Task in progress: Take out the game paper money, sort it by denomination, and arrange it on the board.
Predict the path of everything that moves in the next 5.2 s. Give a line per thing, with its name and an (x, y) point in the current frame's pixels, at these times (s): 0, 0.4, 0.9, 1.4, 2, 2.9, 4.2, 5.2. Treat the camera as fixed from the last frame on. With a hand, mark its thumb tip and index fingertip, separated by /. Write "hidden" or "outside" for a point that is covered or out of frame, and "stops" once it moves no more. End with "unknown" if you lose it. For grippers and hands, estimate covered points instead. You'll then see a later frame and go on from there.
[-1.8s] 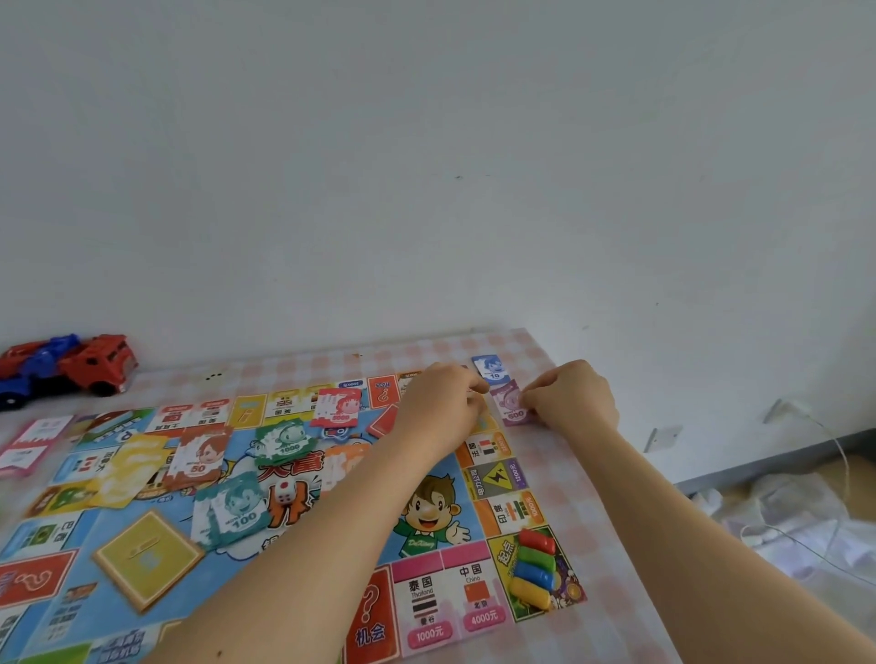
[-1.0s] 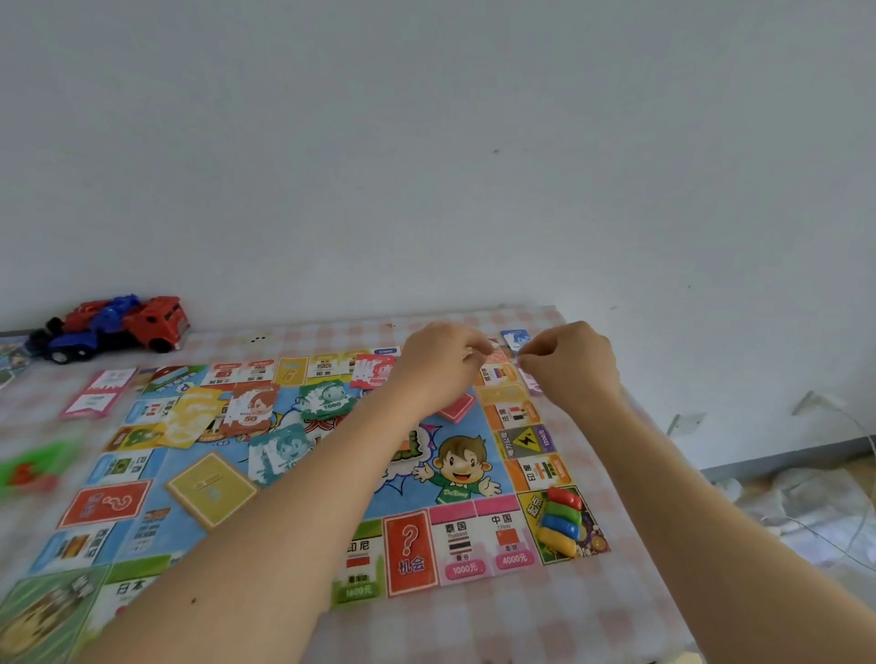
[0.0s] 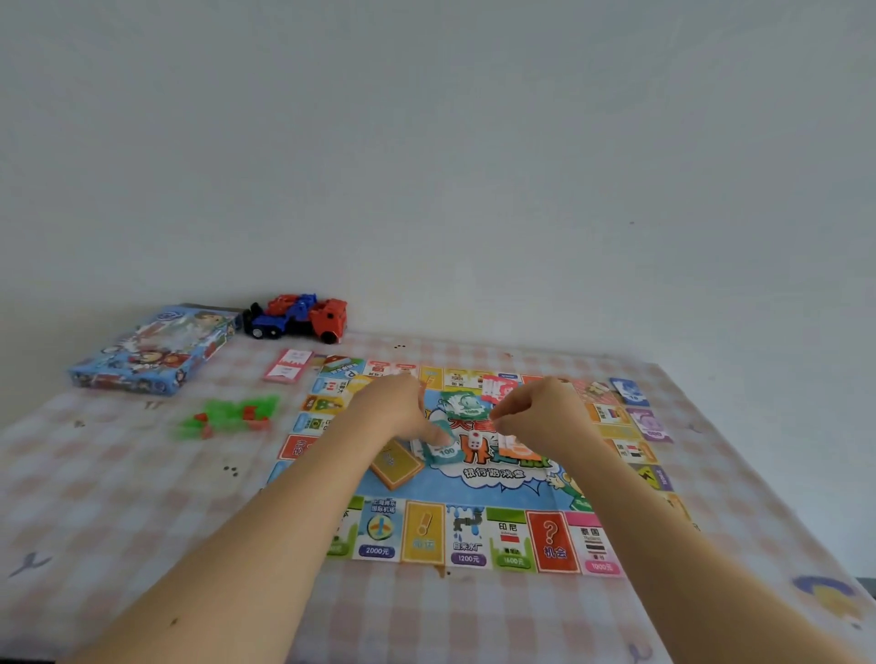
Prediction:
teal play money stack: (441, 444) (441, 446) (461, 390) (533, 442) (540, 463) (538, 459) (689, 434) (678, 466)
left hand: (454, 444)/(417, 425) (451, 445)/(422, 416) (465, 391)/(455, 382) (542, 410)/(529, 415) (535, 429)/(525, 430) (531, 423)/(527, 428) (666, 407)/(668, 403) (670, 443)/(665, 435)
right hand: (499, 418)/(489, 417) (500, 418)/(492, 413) (491, 414)/(489, 400) (553, 454)/(552, 444) (552, 448)/(553, 453) (558, 441)/(550, 443) (709, 431)/(713, 432) (708, 458)/(689, 451)

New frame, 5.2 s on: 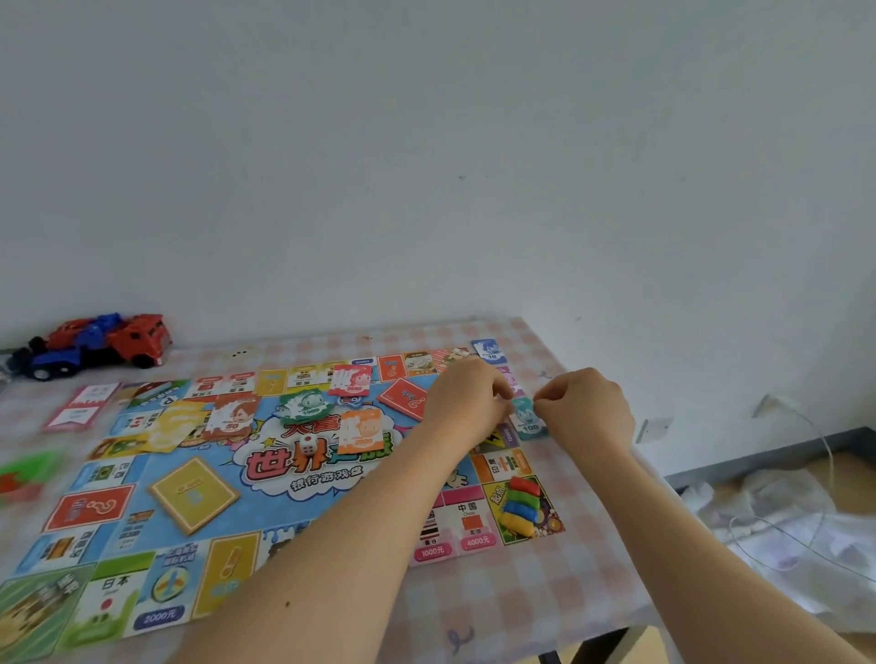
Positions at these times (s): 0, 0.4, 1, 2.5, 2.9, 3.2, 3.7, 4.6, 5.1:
brown play money stack: (230, 418) (230, 418) hidden (222, 418) (263, 396) (294, 439) (316, 479) (317, 479) (332, 421)
left hand: (514, 398)/(512, 390) (412, 365)/(419, 367) (261, 379)/(268, 375) (190, 366)/(200, 361) (257, 380)/(258, 376) (293, 428)/(297, 417) (315, 447)/(317, 451) (315, 448)/(317, 457) (312, 417)/(316, 418)
right hand: (549, 405)/(532, 402) (443, 386)/(423, 390) (295, 400)/(340, 397) (234, 402)/(235, 390) (271, 387)/(284, 379) (303, 419)/(325, 425) (332, 450)/(340, 460) (333, 448)/(339, 472) (371, 390)/(371, 408)

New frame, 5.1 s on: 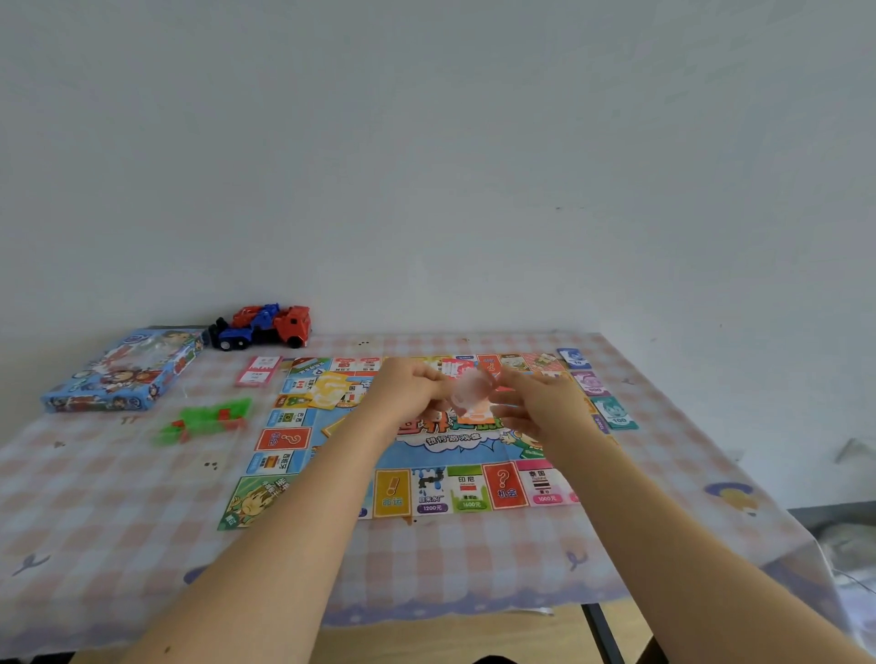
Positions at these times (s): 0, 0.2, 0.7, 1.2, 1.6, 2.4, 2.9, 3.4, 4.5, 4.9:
brown play money stack: (471, 389) (482, 366) (545, 344) (607, 354) stops
left hand: (449, 387)/(452, 388) (461, 375)/(459, 374) (520, 347)/(519, 352) (570, 334)/(576, 334) (580, 349)/(592, 348) (570, 333)/(578, 323) (479, 325)/(484, 313) (399, 340)/(406, 329) (399, 344)/(399, 339) (350, 369)/(343, 352)
right hand: (499, 369)/(495, 384) (485, 377)/(487, 383) (550, 350)/(556, 352) (615, 350)/(612, 351) (619, 354)/(612, 355) (600, 334)/(587, 341) (509, 346)/(496, 344) (469, 360)/(454, 361) (435, 368)/(424, 358) (417, 392)/(406, 363)

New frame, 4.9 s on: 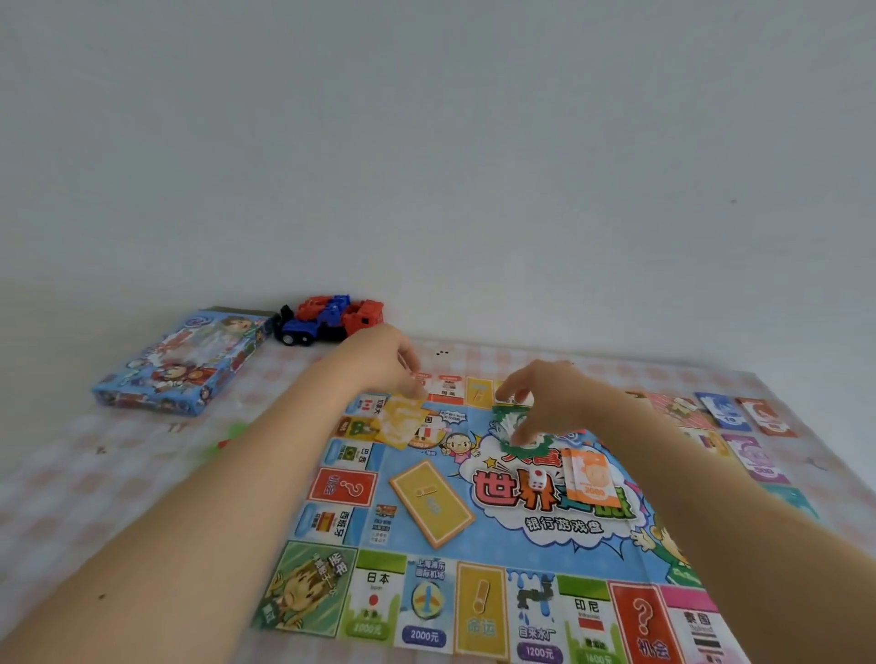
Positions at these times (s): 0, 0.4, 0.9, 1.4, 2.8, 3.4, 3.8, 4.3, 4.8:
yellow play money stack: (400, 420) (404, 419) (481, 379) (574, 442) (601, 518) (632, 495) (832, 535) outside outside
left hand: (427, 397)/(419, 369) (414, 431)/(389, 398) (487, 396)/(474, 391) (551, 457)/(552, 442) (575, 509)/(581, 507) (604, 480)/(596, 498) (774, 512)/(760, 526) (806, 539)/(829, 550) (808, 564)/(845, 589)
right hand: (511, 440)/(495, 394) (496, 439)/(487, 395) (507, 377)/(503, 374) (577, 432)/(585, 442) (606, 518)/(596, 512) (639, 487)/(646, 484) (838, 521)/(855, 522) outside outside

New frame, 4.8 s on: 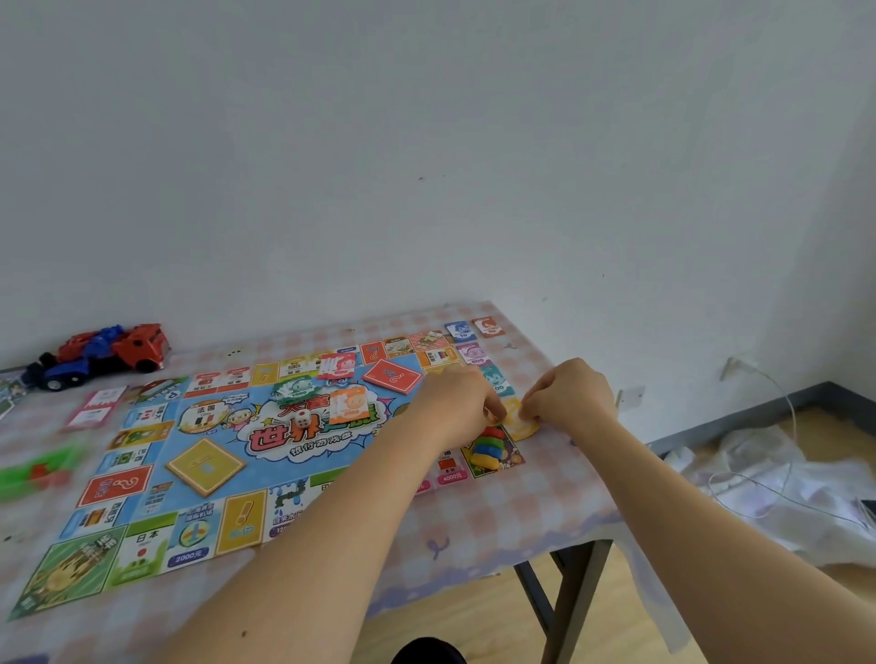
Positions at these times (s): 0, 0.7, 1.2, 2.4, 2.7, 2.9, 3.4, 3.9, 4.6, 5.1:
green play money stack: (297, 390) (297, 390) (297, 390) (302, 395) (302, 391) (305, 386) (330, 354) (370, 418) (369, 436) (370, 422)
left hand: (479, 404)/(506, 412) (463, 379)/(484, 369) (326, 341)/(336, 335) (308, 376)/(285, 371) (318, 394)/(289, 383) (314, 391)/(293, 370) (335, 343)/(330, 336) (376, 378)/(367, 386) (386, 403)/(368, 397) (374, 468)/(357, 406)
right hand: (531, 412)/(524, 404) (513, 386)/(504, 383) (401, 371)/(390, 375) (362, 376)/(347, 363) (364, 379)/(350, 368) (362, 379)/(349, 369) (348, 365)/(347, 352) (386, 424)/(381, 422) (382, 417)/(380, 414) (377, 414)/(385, 418)

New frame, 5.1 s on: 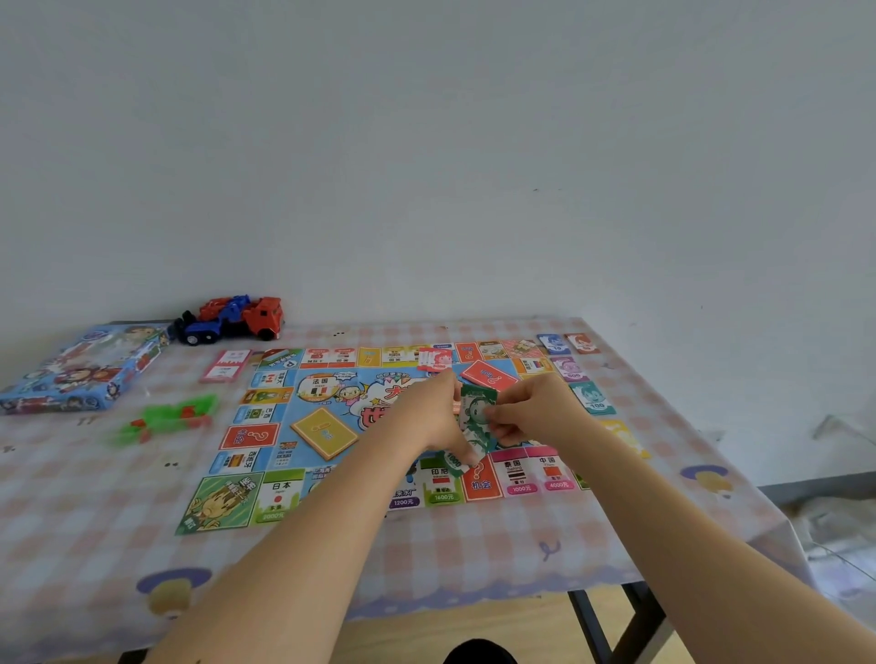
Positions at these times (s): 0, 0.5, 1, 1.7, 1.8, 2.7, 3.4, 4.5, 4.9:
green play money stack: (476, 418) (477, 405) (478, 417) (473, 413) (478, 408) (607, 351) (605, 364) (595, 360) (595, 360)
left hand: (480, 462)/(462, 400) (471, 413)/(465, 395) (466, 410)/(468, 415) (451, 411)/(452, 420) (455, 400)/(458, 411) (566, 345)/(570, 339) (575, 369)/(588, 365) (450, 390)/(435, 372) (457, 387)/(437, 374)
right hand: (485, 412)/(490, 416) (488, 419)/(486, 415) (482, 413)/(482, 407) (479, 414)/(481, 426) (483, 409)/(483, 420) (613, 352)/(618, 347) (620, 367)/(607, 361) (478, 375)/(469, 372) (465, 393)/(458, 378)

